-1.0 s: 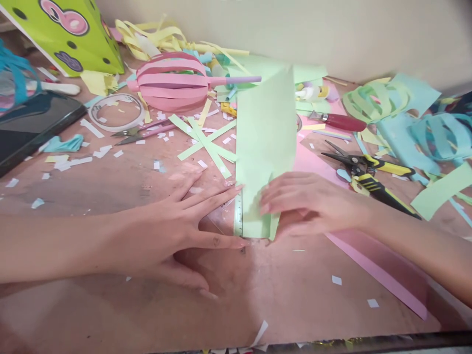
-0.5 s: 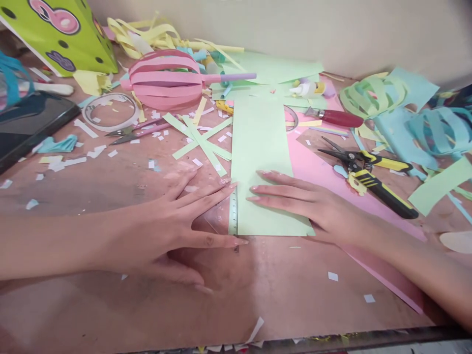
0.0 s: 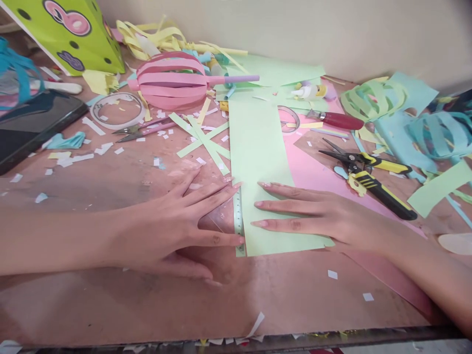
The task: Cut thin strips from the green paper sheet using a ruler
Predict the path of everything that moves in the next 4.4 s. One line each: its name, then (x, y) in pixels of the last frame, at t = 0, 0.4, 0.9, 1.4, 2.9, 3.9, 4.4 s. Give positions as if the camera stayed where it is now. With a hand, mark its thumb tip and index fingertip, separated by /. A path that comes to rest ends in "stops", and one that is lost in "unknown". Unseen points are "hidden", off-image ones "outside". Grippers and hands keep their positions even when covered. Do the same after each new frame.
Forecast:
green paper sheet: (263, 172) (266, 174) (267, 178) (269, 180) (270, 183) (270, 184) (254, 171)
left hand: (207, 274)/(243, 242) (213, 275)/(244, 240) (209, 292)/(250, 237) (215, 285)/(251, 236) (217, 289)/(251, 233) (215, 278)/(248, 234) unknown
right hand: (295, 245)/(259, 224) (300, 232)/(261, 238) (302, 233)/(265, 238) (309, 225)/(267, 237) (309, 224)/(267, 239) (296, 191)/(285, 201) (266, 183)/(272, 180)

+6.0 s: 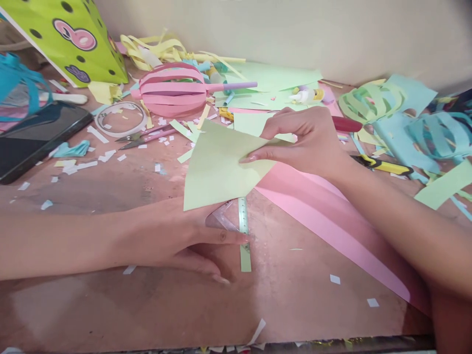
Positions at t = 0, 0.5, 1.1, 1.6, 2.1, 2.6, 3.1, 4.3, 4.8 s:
green paper sheet: (235, 159) (277, 192) (279, 210) (279, 212) (280, 213) (277, 212) (276, 213) (232, 184) (198, 175)
clear triangular ruler: (239, 216) (238, 214) (236, 216) (236, 213) (236, 215) (238, 216) (236, 215) (239, 227) (235, 217)
left hand: (219, 266)/(251, 241) (215, 268)/(251, 243) (220, 282)/(251, 239) (223, 278)/(254, 236) (221, 279)/(251, 237) (217, 281)/(251, 237) (222, 282)/(251, 235) (223, 262)/(246, 233) (222, 270)/(248, 235)
right hand: (243, 158)/(255, 159) (283, 211)/(253, 199) (290, 243)/(262, 239) (296, 235)/(262, 240) (284, 241)/(260, 240) (285, 242)/(261, 239) (284, 237)/(260, 239) (246, 177)/(244, 174) (219, 163)/(220, 156)

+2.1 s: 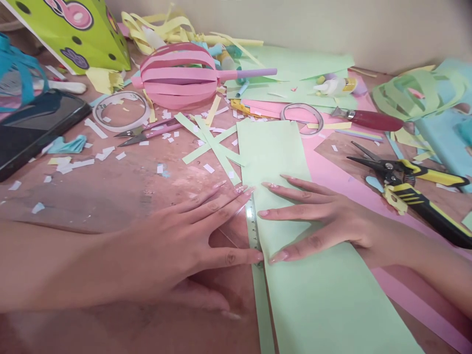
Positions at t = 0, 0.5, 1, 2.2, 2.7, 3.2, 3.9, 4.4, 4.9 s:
green paper sheet: (301, 229) (297, 228) (295, 229) (246, 194) (205, 182) (291, 227) (311, 265) (307, 250) (305, 249)
clear triangular ruler: (248, 227) (249, 228) (248, 227) (251, 243) (247, 232) (245, 229) (243, 225) (244, 219) (244, 213)
left hand: (229, 306)/(266, 256) (224, 306)/(265, 256) (230, 310)/(265, 254) (232, 285)/(259, 249) (231, 298)/(261, 254) unknown
right hand: (305, 264)/(276, 260) (307, 266)/(276, 260) (305, 258)/(276, 260) (264, 187)/(261, 182) (232, 169)/(232, 158) (306, 233)/(279, 201) (317, 272)/(283, 257) (307, 253)/(281, 262) (303, 249)/(278, 263)

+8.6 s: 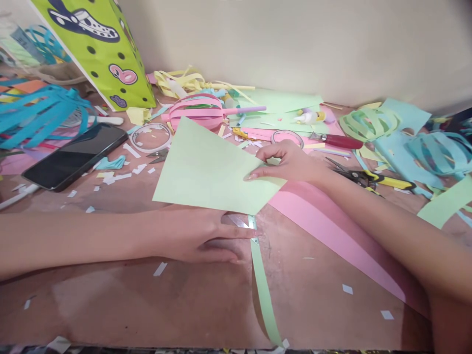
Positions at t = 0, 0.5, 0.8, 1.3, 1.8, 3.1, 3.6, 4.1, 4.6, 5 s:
green paper sheet: (218, 177) (209, 158) (206, 145) (285, 199) (285, 219) (298, 226) stops
clear triangular ruler: (248, 221) (248, 217) (247, 214) (248, 212) (250, 205) (253, 189) (254, 191) (250, 186) stops
left hand: (235, 258)/(257, 235) (236, 256)/(262, 236) (235, 255)/(262, 234) (235, 252)/(260, 234) (239, 234)/(257, 221) (236, 208)/(262, 201) (233, 210)/(258, 209) (234, 214)/(261, 201) (238, 220)/(263, 199) (238, 217)/(265, 202)
right hand: (243, 179)/(265, 175) (238, 165)/(257, 163) (232, 155)/(248, 154) (308, 201)/(294, 208) (320, 221)/(275, 227) (310, 207)/(278, 214) (314, 205)/(280, 216) (307, 213)/(279, 218) (307, 214)/(279, 218) (312, 210)/(280, 217)

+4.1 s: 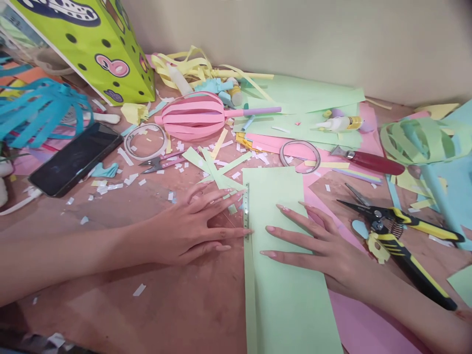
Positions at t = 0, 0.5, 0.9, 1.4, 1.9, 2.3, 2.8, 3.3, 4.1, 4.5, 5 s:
green paper sheet: (286, 265) (285, 266) (285, 267) (287, 260) (286, 261) (286, 259) (285, 259) (290, 256) (298, 260) (310, 256) (307, 287)
left hand: (219, 240)/(250, 233) (222, 248)/(252, 231) (222, 247)/(254, 236) (222, 253)/(253, 234) (225, 259)/(253, 234) (227, 264)/(252, 233) (228, 271)/(251, 233) (227, 266)/(249, 233) (225, 259)/(248, 233) (225, 260)/(239, 233) (224, 259)/(247, 244)
right hand: (303, 248)/(267, 253) (303, 249)/(266, 253) (309, 246)/(268, 254) (305, 246)/(269, 247) (315, 243)/(269, 242) (315, 231)/(278, 234) (310, 227)/(277, 232) (291, 212)/(279, 224) (294, 234)/(286, 231) (294, 232)/(285, 223) (306, 263)/(284, 250)

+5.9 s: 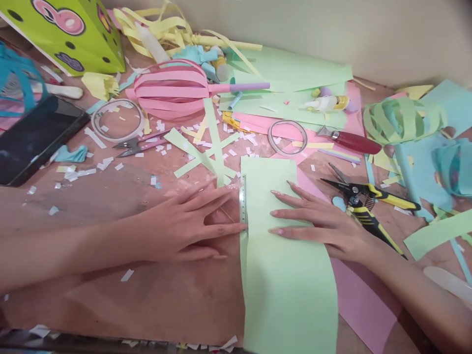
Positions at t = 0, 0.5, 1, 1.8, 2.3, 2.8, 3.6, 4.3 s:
short green paper strip: (215, 141) (255, 162) stops

